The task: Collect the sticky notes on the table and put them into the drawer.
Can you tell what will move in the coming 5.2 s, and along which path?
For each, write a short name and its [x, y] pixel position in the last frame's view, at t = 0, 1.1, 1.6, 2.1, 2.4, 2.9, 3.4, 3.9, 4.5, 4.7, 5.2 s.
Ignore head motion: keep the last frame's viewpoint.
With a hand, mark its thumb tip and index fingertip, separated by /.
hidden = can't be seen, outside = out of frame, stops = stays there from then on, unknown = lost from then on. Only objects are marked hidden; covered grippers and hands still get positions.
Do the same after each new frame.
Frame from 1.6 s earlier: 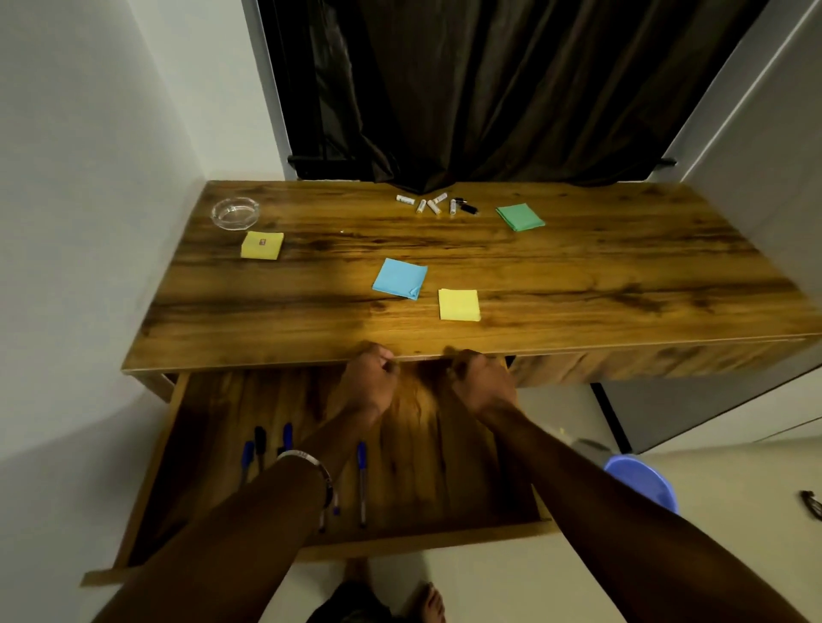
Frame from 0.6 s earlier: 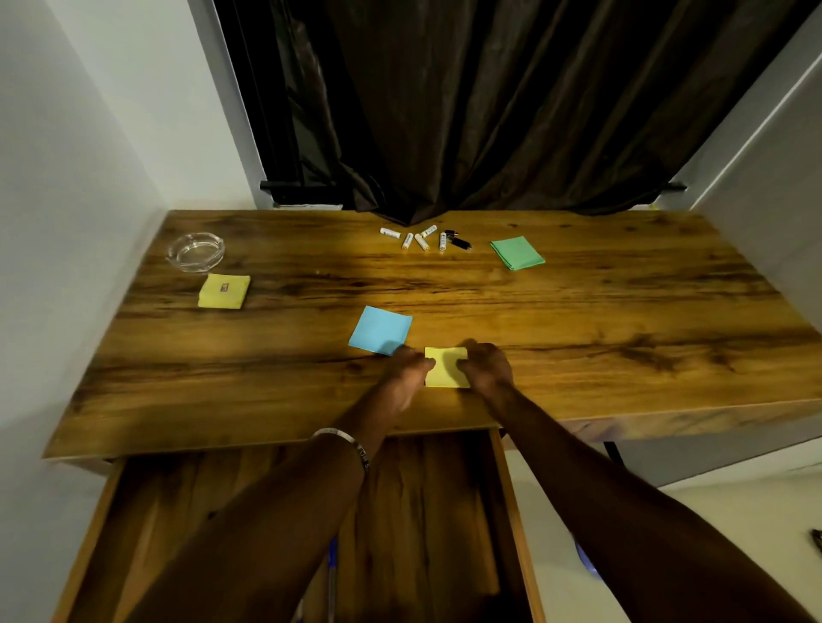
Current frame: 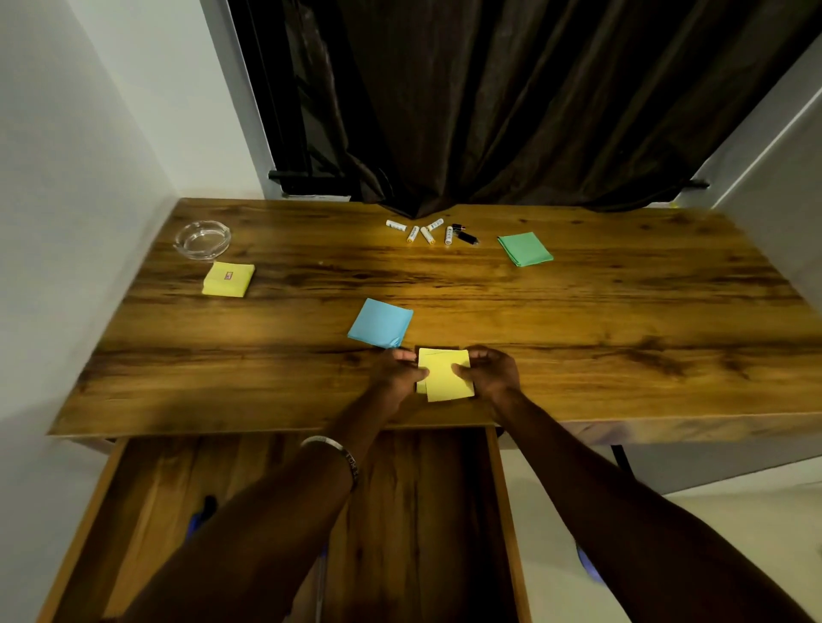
plain yellow sticky note pad: [444, 374] [431, 363] [421, 354] [423, 386] [425, 414] [432, 503] [446, 571] [461, 587] [467, 592] [469, 585] [469, 585]
left hand: [429, 373]/[414, 358] [408, 354]/[404, 347] [399, 347]/[396, 339] [399, 380]/[397, 370] [403, 409]/[403, 399] [409, 502]/[406, 487] [419, 569]/[420, 567] [445, 586]/[424, 570] [435, 571]/[425, 566] [422, 526]/[417, 523] [374, 407]/[370, 401]
right hand: [449, 365]/[462, 356] [448, 362]/[452, 353] [443, 352]/[437, 343] [440, 384]/[435, 384] [444, 412]/[441, 416] [458, 501]/[451, 483] [459, 538]/[456, 528] [467, 563]/[451, 543] [456, 561]/[447, 539] [443, 526]/[439, 510] [409, 416]/[420, 403]

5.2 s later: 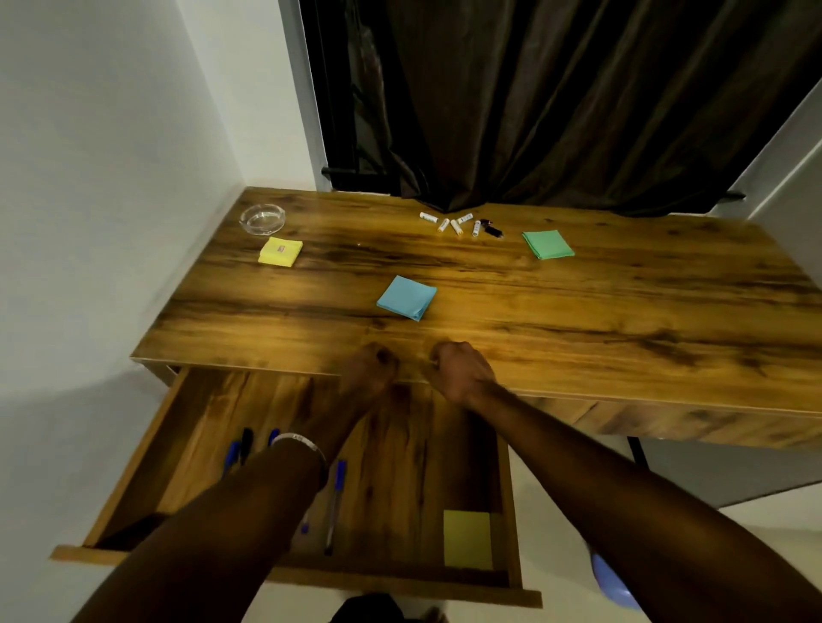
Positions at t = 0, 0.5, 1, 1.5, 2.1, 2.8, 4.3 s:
blue sticky note pad: [407, 297] [408, 297] [405, 308] [420, 342] [435, 442] [447, 474] [455, 478]
left hand: [393, 357]/[390, 355] [382, 301]/[383, 302] [391, 305]/[386, 301] [394, 339]/[396, 338] [408, 450]/[406, 446] [424, 478]/[427, 478] [472, 350]/[467, 348]
right hand: [422, 365]/[434, 359] [402, 315]/[412, 303] [413, 305]/[427, 295] [434, 333]/[436, 331] [458, 433]/[467, 419] [457, 482]/[463, 451] [513, 349]/[518, 342]

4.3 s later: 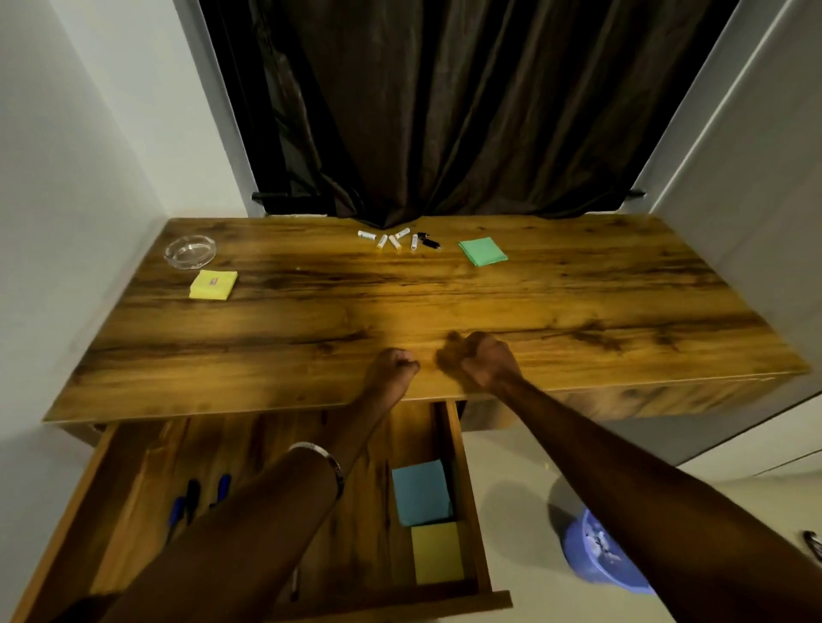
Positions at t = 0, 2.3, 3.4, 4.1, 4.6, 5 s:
green sticky note pad: [483, 252] [486, 259] [381, 292] [235, 298] [218, 284] [226, 289]
yellow sticky note pad with a label: [213, 284] [213, 284] [213, 284] [213, 284] [230, 298] [245, 309]
left hand: [418, 364]/[415, 362] [486, 260]/[479, 272] [362, 291]/[363, 286] [201, 298]/[204, 296] [186, 279]/[192, 278] [196, 291]/[196, 284]
right hand: [457, 358]/[462, 351] [484, 273]/[486, 274] [398, 287]/[397, 283] [248, 297]/[247, 291] [224, 283]/[225, 276] [232, 287]/[235, 281]

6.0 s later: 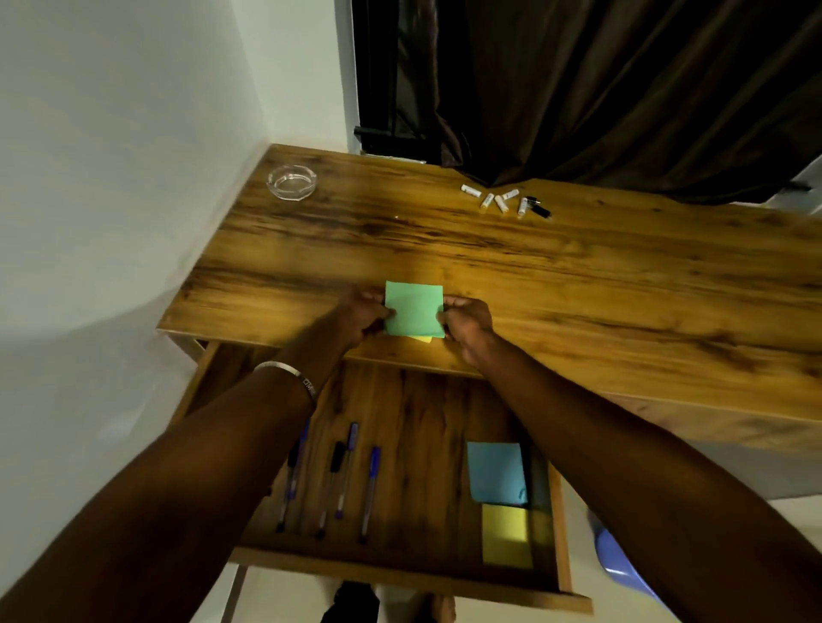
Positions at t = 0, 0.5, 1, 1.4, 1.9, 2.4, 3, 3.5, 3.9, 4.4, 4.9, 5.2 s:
green sticky note pad: [415, 310] [456, 389] [473, 408] [484, 407] [490, 405] [495, 408] [491, 407] [491, 407] [491, 407] hidden hidden hidden
yellow sticky note pad with a label: [421, 338] [466, 422] [482, 439] hidden hidden hidden hidden hidden hidden hidden hidden hidden
left hand: [393, 314]/[396, 303] [438, 399]/[439, 384] [452, 417]/[449, 409] [467, 419]/[471, 410] [468, 422]/[476, 422] [470, 427]/[489, 423] [442, 406]/[435, 389] [375, 439]/[354, 418] [270, 587]/[243, 583] outside outside outside
right hand: [438, 316]/[435, 299] [488, 395]/[484, 382] [497, 403]/[493, 410] [504, 414]/[500, 411] [493, 423]/[495, 413] [491, 434]/[497, 422] [469, 415]/[489, 392] [403, 448]/[416, 427] [331, 545]/[339, 514] outside outside outside

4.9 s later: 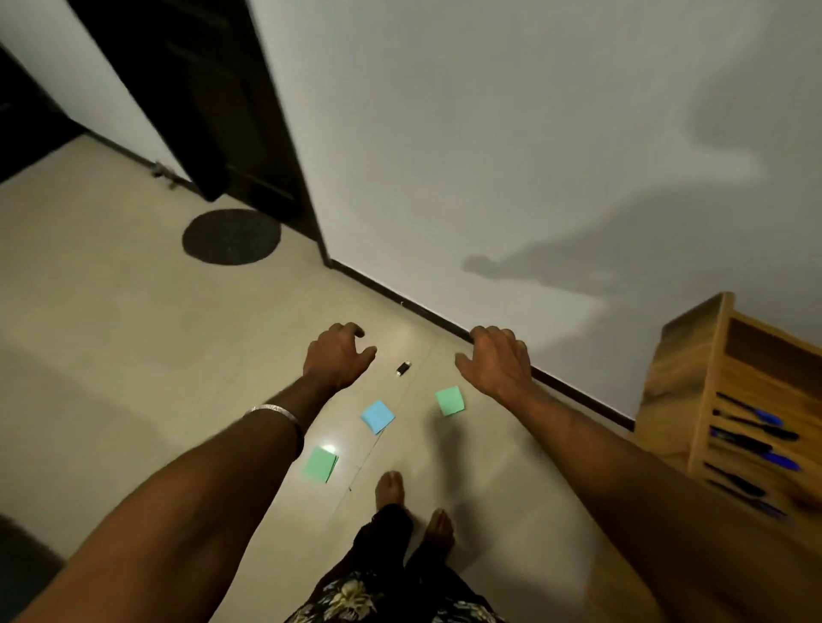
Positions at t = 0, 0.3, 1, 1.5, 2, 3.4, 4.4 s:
green sticky note pad: [320, 464] [320, 464] [320, 464] [320, 464] [318, 464] [379, 421] [379, 419]
left hand: [373, 348]/[359, 334] [288, 380]/[279, 381] [263, 447]/[262, 452] [298, 462]/[297, 467] [313, 468]/[311, 474] [371, 429]/[372, 421] [373, 421]/[371, 421]
right hand: [459, 353]/[475, 343] [368, 371]/[387, 357] [314, 426]/[327, 412] [320, 446]/[327, 437] [321, 459]/[325, 452] [392, 417]/[393, 418] [391, 413]/[387, 413]

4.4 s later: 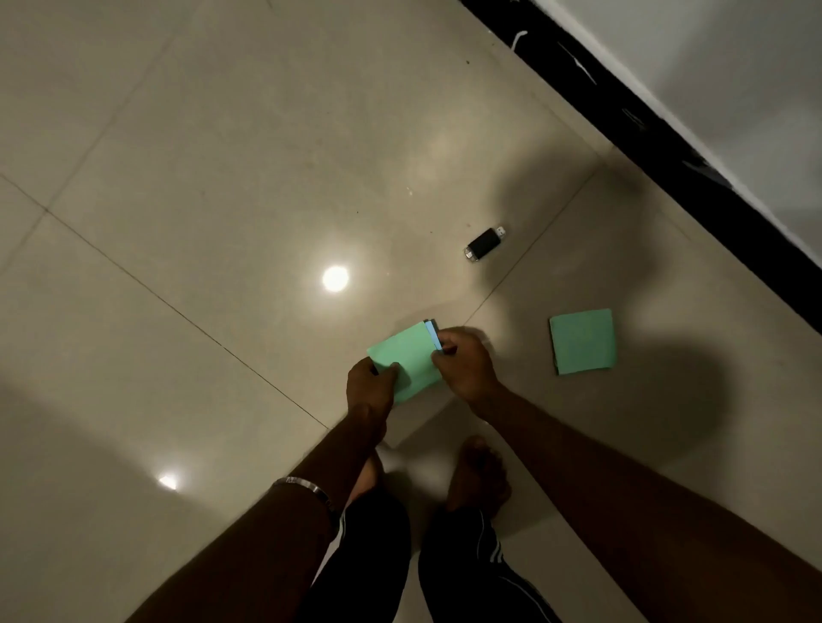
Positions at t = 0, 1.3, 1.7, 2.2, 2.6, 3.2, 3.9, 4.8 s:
green sticky note pad: [407, 361] [578, 343] [545, 344] [524, 291] [535, 284] [605, 294] outside hidden
blue sticky note pad: [433, 335] hidden hidden [492, 322] [494, 304] [547, 318] outside hidden
green sticky note pad: [583, 340] hidden [580, 337] [528, 329] [532, 321] [584, 340] outside hidden
black and silver USB drive: [484, 243] [484, 243] [484, 243] [484, 243] [488, 240] [519, 226] outside hidden
left hand: [394, 367]/[388, 360] [565, 348]/[555, 332] [532, 336]/[517, 324] [496, 270]/[488, 264] [498, 248]/[483, 231] [530, 241]/[508, 221] unknown
right hand: [441, 357]/[430, 350] [598, 349]/[608, 328] [568, 346]/[568, 335] [541, 298]/[540, 289] [551, 292]/[551, 280] [628, 307]/[631, 287] outside unknown

